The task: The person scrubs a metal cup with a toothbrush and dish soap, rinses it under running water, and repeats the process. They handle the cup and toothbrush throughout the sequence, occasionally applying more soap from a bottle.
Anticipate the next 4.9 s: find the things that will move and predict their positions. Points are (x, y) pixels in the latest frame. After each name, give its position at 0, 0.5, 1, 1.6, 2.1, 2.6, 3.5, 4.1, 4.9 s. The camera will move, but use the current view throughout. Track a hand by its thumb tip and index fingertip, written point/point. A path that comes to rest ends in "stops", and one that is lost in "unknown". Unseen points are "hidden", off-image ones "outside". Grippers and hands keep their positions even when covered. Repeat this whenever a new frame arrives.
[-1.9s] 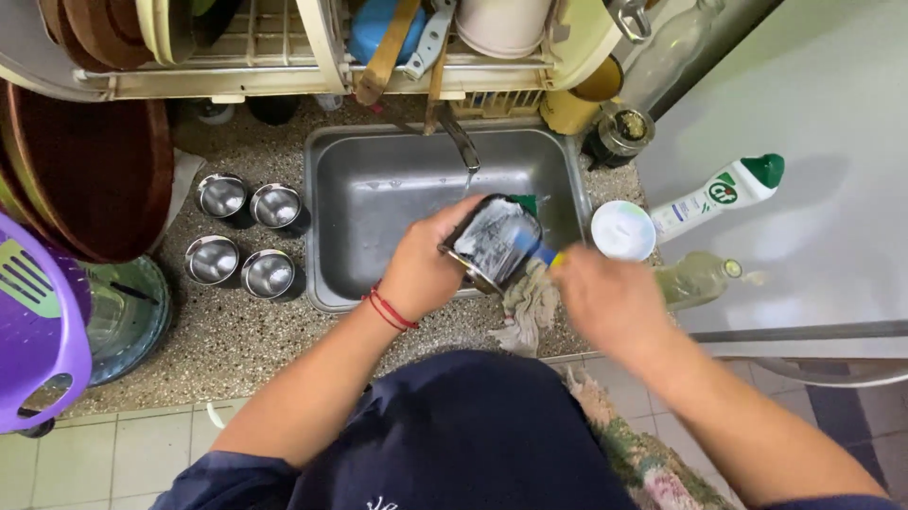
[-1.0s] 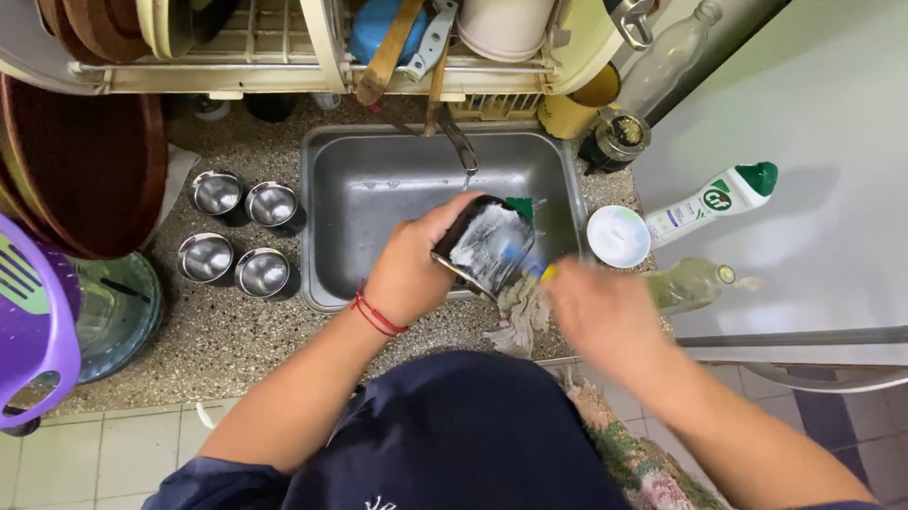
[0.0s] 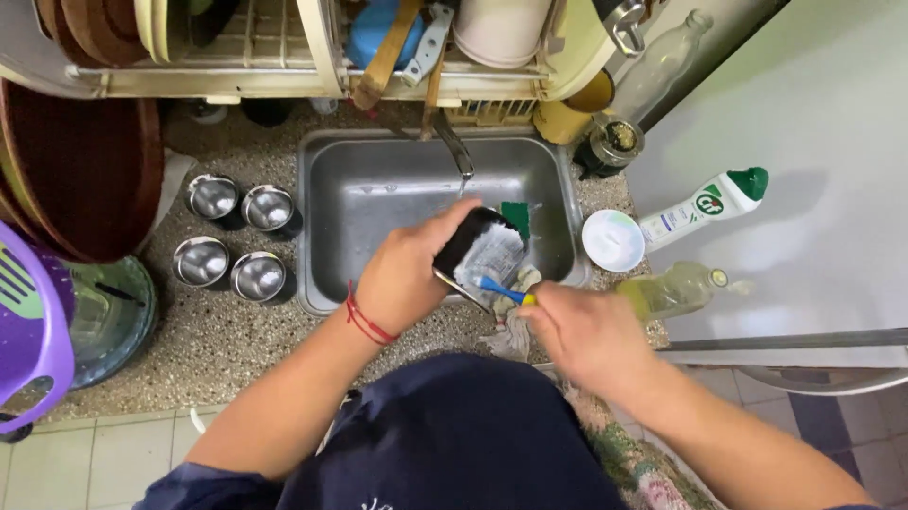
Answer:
black metal cup: (481, 256) (484, 253) (485, 252) (484, 255) (486, 254) (485, 253) (481, 250) (479, 246) (480, 238)
blue and yellow toothbrush: (514, 295) (525, 276) (543, 261) (506, 298) (515, 290) (540, 259) (518, 298) (550, 253) (537, 262)
left hand: (467, 247)/(485, 200) (453, 249)/(473, 201) (452, 247)/(476, 196) (450, 251)/(476, 198) (451, 250)/(475, 198) (452, 251)/(474, 195) (472, 250)/(485, 190) (467, 243)/(483, 186) (462, 241)/(475, 179)
right hand: (526, 305)/(541, 320) (546, 288)/(560, 308) (554, 273)/(570, 290) (521, 313)/(540, 317) (534, 299)/(551, 314) (559, 275)/(576, 289) (532, 308)/(546, 319) (560, 270)/(573, 278) (557, 279)/(565, 292)

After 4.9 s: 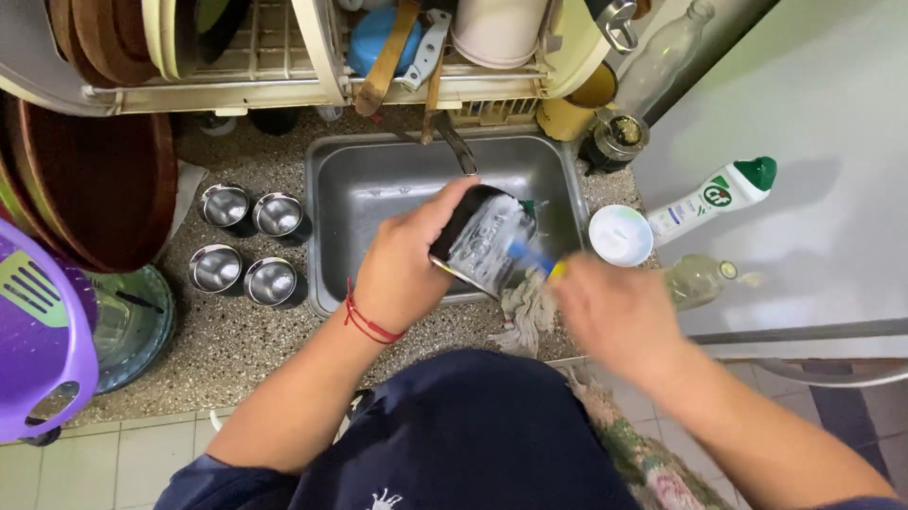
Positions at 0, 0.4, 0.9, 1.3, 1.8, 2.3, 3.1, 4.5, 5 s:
black metal cup: (484, 239) (489, 244) (492, 248) (502, 247) (501, 247) (491, 255) (492, 260) (488, 240) (496, 242)
blue and yellow toothbrush: (542, 262) (530, 282) (559, 253) (563, 246) (532, 291) (523, 293) (537, 266) (556, 251) (521, 288)
left hand: (466, 243)/(477, 182) (473, 247)/(483, 185) (468, 245)/(485, 185) (455, 246)/(480, 185) (451, 246)/(485, 184) (473, 251)/(491, 191) (472, 251)/(496, 189) (470, 236)/(480, 176) (453, 229)/(480, 170)
right hand: (562, 278)/(571, 291) (547, 295)/(557, 301) (570, 270)/(576, 281) (574, 260)/(586, 280) (546, 304)/(570, 317) (537, 305)/(556, 317) (554, 285)/(561, 290) (574, 268)/(586, 285) (530, 302)/(559, 313)

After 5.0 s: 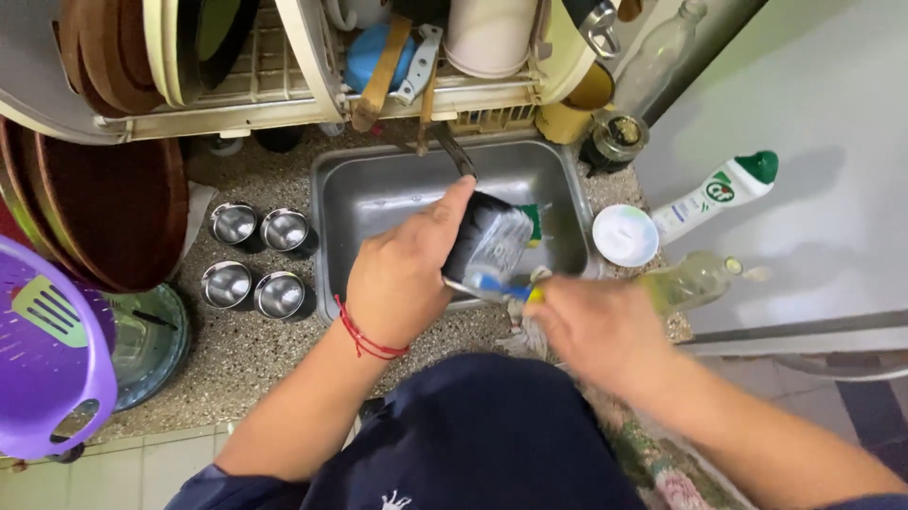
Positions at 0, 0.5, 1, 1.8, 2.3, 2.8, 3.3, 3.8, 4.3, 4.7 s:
blue and yellow toothbrush: (518, 290) (559, 240) (534, 302) (543, 283) (542, 262) (533, 273) (531, 297) (524, 290) (537, 296) (548, 254)
left hand: (446, 236)/(469, 177) (452, 243)/(471, 180) (478, 253)/(488, 192) (477, 251)/(486, 185) (469, 240)/(479, 178) (464, 243)/(490, 185) (478, 245)/(490, 190) (474, 250)/(494, 187) (478, 252)/(497, 193) (479, 242)/(495, 187)
right hand: (527, 304)/(557, 314) (570, 259)/(587, 263) (549, 307)/(559, 328) (563, 302)/(570, 313) (564, 277)/(576, 295) (552, 292)/(571, 307) (550, 304)/(562, 317) (541, 304)/(565, 312) (550, 311)/(574, 320) (563, 272)/(581, 288)

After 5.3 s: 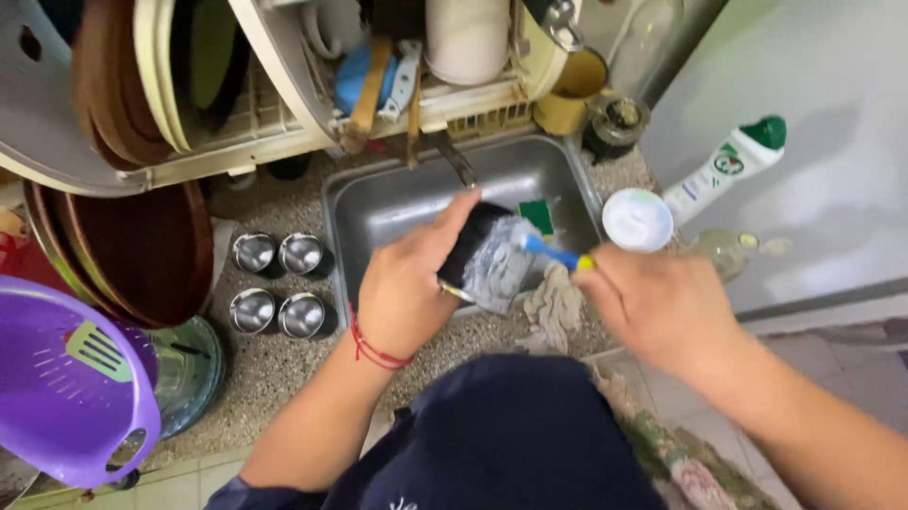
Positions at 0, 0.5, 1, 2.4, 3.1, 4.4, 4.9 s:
black metal cup: (490, 256) (480, 262) (487, 258) (482, 256) (501, 258) (467, 215) (465, 215)
blue and yellow toothbrush: (566, 256) (555, 258) (557, 257) (585, 253) (562, 273) (690, 385) (677, 379)
left hand: (475, 250)/(483, 189) (482, 253)/(479, 195) (478, 250)/(482, 193) (475, 249)/(473, 191) (456, 250)/(474, 195) (445, 226)/(456, 193) (446, 224)/(451, 196)
right hand: (583, 272)/(614, 287) (572, 276)/(595, 288) (574, 272)/(590, 282) (600, 271)/(619, 283) (592, 287)/(607, 303) (697, 400)/(697, 420) (684, 393)/(688, 415)

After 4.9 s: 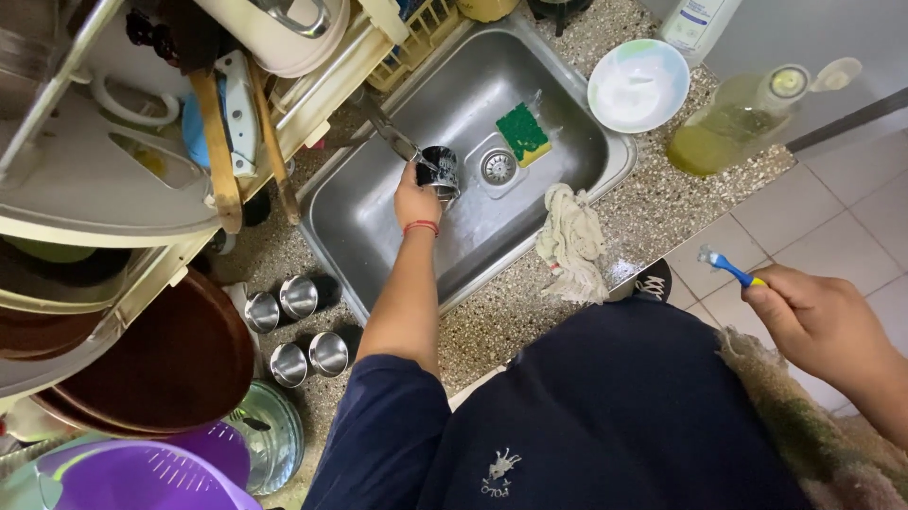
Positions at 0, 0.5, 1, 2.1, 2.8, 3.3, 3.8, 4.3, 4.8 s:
black metal cup: (437, 170) (438, 172) (437, 170) (442, 156) (438, 169) (459, 170) (434, 170) (437, 164) (433, 192)
blue and yellow toothbrush: (739, 273) (736, 274) (740, 274) (730, 270) (466, 124) (483, 146) (452, 120) (452, 144) (453, 160)
left hand: (421, 192)/(413, 156) (423, 190)/(412, 158) (422, 188)/(419, 159) (444, 182)/(423, 157) (395, 167)/(405, 157) (445, 141)/(449, 157) (414, 172)/(424, 179) (420, 164)/(426, 162) (415, 190)/(425, 189)
right hand: (750, 290)/(764, 312) (748, 292)/(758, 311) (752, 294)/(763, 309) (739, 290)/(733, 288) (435, 134)/(450, 142) (444, 165)/(451, 151) (428, 139)/(432, 140) (425, 153)/(441, 141) (446, 175)/(466, 164)

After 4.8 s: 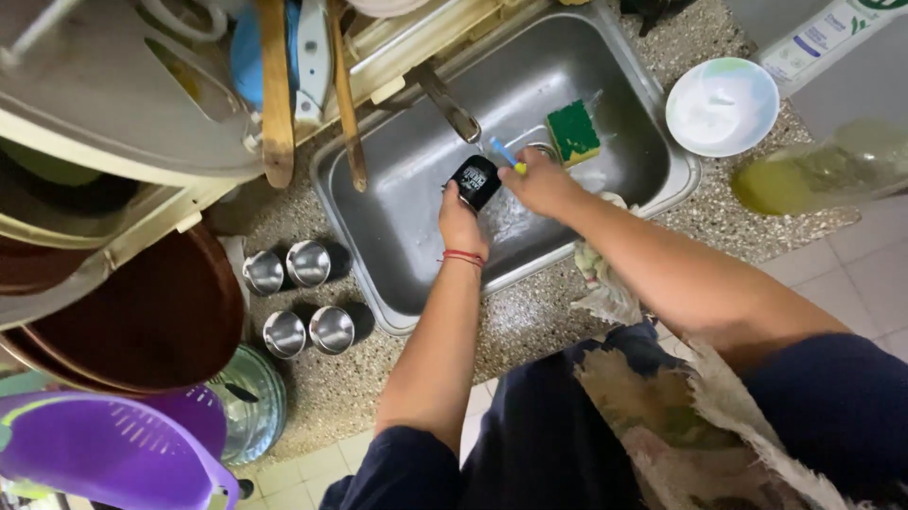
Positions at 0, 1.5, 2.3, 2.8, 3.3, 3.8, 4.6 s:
black metal cup: (474, 184) (521, 189) (493, 154) (492, 153) (498, 159) (475, 135) (506, 149)
blue and yellow toothbrush: (508, 156) (562, 197) (634, 256) (641, 250) (662, 254) stops
clear bottle of yellow dish soap: (820, 169) (820, 169) (820, 169) (820, 169) (820, 169) (844, 172) (838, 173)
left hand: (457, 179)/(464, 179) (488, 205)/(513, 211) (476, 147)/(470, 148) (482, 137)/(471, 146) (482, 146)/(482, 151) (481, 171)/(495, 156) (514, 147)/(486, 141)
right hand: (496, 170)/(515, 162) (560, 208)/(576, 219) (647, 260)/(633, 247) (652, 262)/(648, 239) (802, 214)/outside (795, 200)/(869, 157) (791, 200)/(865, 157)

